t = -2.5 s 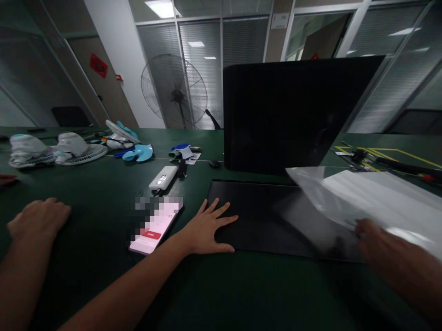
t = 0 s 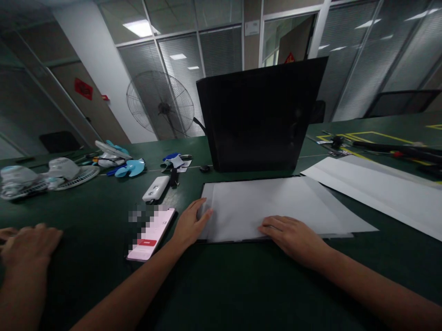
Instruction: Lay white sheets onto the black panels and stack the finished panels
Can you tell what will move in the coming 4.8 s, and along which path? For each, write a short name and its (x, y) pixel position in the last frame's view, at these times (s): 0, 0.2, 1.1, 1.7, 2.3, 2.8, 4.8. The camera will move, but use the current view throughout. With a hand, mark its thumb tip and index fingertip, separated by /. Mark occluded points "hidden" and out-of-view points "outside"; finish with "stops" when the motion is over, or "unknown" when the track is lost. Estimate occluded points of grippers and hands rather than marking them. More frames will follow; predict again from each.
translucent white sheet: (273, 208) (268, 208) (262, 209) hidden hidden hidden hidden
translucent white sheet: (383, 188) (383, 188) (401, 208) (271, 210) (267, 209) hidden hidden
opaque white sheet: hidden hidden hidden (402, 195) (396, 197) (359, 214) (262, 206)
left hand: (211, 210)/(206, 200) (213, 218)/(209, 202) (212, 218)/(212, 207) (211, 210)/(204, 199) (211, 217)/(212, 207) stops
right hand: (272, 238)/(257, 232) (268, 247)/(252, 231) (348, 198)/(350, 203) (271, 245)/(260, 231) (346, 196)/(359, 191) (308, 203)/(311, 202) unknown

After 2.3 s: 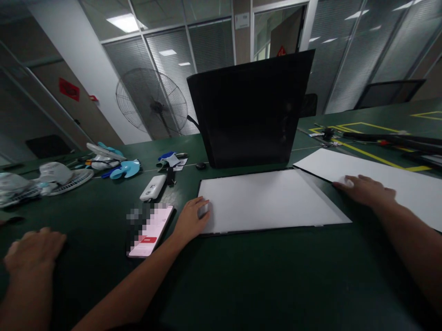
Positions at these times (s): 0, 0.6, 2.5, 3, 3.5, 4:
opaque white sheet: (380, 182) (345, 199) (257, 198) stops
right hand: (336, 185)/(348, 179) (299, 192)/(303, 192) unknown

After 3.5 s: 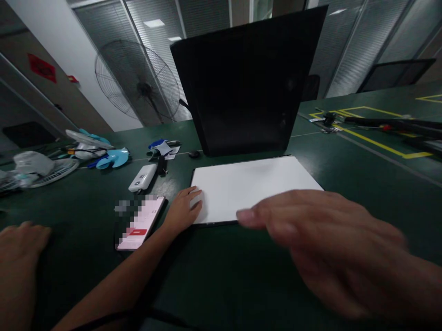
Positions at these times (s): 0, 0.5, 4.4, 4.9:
opaque white sheet: (249, 186) (251, 189) (381, 162) (381, 162)

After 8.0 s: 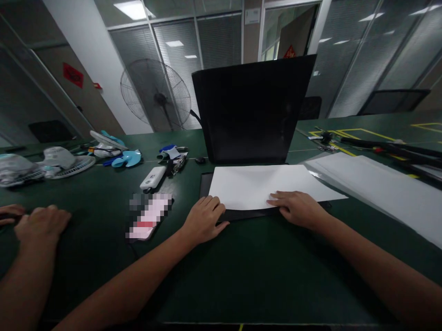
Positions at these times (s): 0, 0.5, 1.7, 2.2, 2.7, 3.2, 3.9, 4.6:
translucent white sheet: (383, 188) (383, 188) (409, 204) (268, 193) (255, 193) stops
opaque white sheet: (266, 186) (256, 192) (256, 197) (256, 197) (256, 197) hidden hidden hidden
left hand: (227, 223)/(224, 211) (223, 224)/(221, 201) (221, 222)/(216, 197) (214, 203)/(207, 186) (209, 205)/(214, 197) (206, 200)/(210, 197) (213, 205)/(210, 195) (214, 206)/(211, 195)
right hand: (282, 209)/(266, 202) (299, 183)/(300, 177) (343, 181)/(349, 183) (262, 221)/(254, 208) (326, 178)/(330, 169) (284, 225)/(271, 195) (289, 195)/(287, 183) (321, 181)/(326, 173)

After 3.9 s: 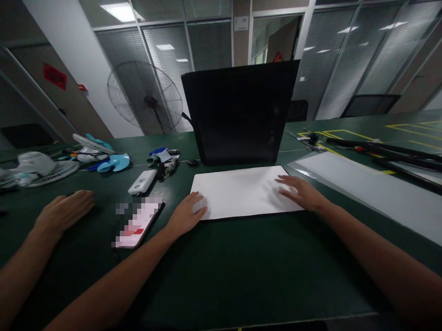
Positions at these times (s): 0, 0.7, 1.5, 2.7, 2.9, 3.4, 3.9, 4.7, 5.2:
glossy clear film sheet: hidden hidden (354, 178) (371, 190) (373, 192) (284, 181) (256, 193) (247, 192) (247, 192)
translucent white sheet: (373, 187) (372, 189) hidden (247, 193) (247, 193) (247, 193) hidden hidden hidden
left hand: (205, 207)/(203, 197) (206, 208)/(204, 197) (205, 208)/(203, 196) (203, 210)/(204, 198) (202, 210)/(204, 198) (202, 206)/(201, 196) (201, 208)/(200, 194) (211, 214)/(199, 195) (213, 219)/(203, 195)
right hand: (280, 193)/(278, 182) (309, 179)/(314, 171) unknown

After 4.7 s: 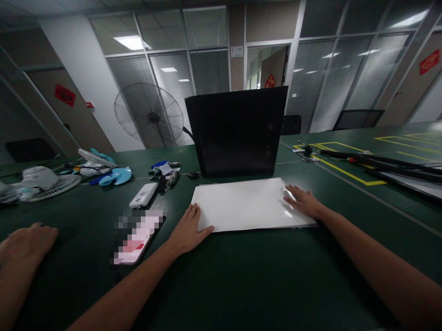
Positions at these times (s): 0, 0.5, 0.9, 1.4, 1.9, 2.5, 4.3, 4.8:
black flat panel: hidden hidden hidden hidden hidden hidden (317, 259) (344, 238)
glossy clear film sheet: (247, 203) (247, 204) (247, 204) (245, 204) (244, 203) (244, 203) (347, 232) (368, 215)
left hand: (213, 227)/(200, 208) (214, 232)/(205, 208) (214, 231)/(205, 208) (215, 230)/(207, 209) (215, 232)/(206, 210) (215, 231)/(206, 210) (270, 228)/(276, 226) (301, 210)/(310, 207)
right hand: (285, 198)/(285, 188) (285, 197)/(285, 190) (288, 196)/(292, 190) (281, 207)/(279, 194) (280, 207)/(278, 194) (267, 231)/(255, 213) unknown

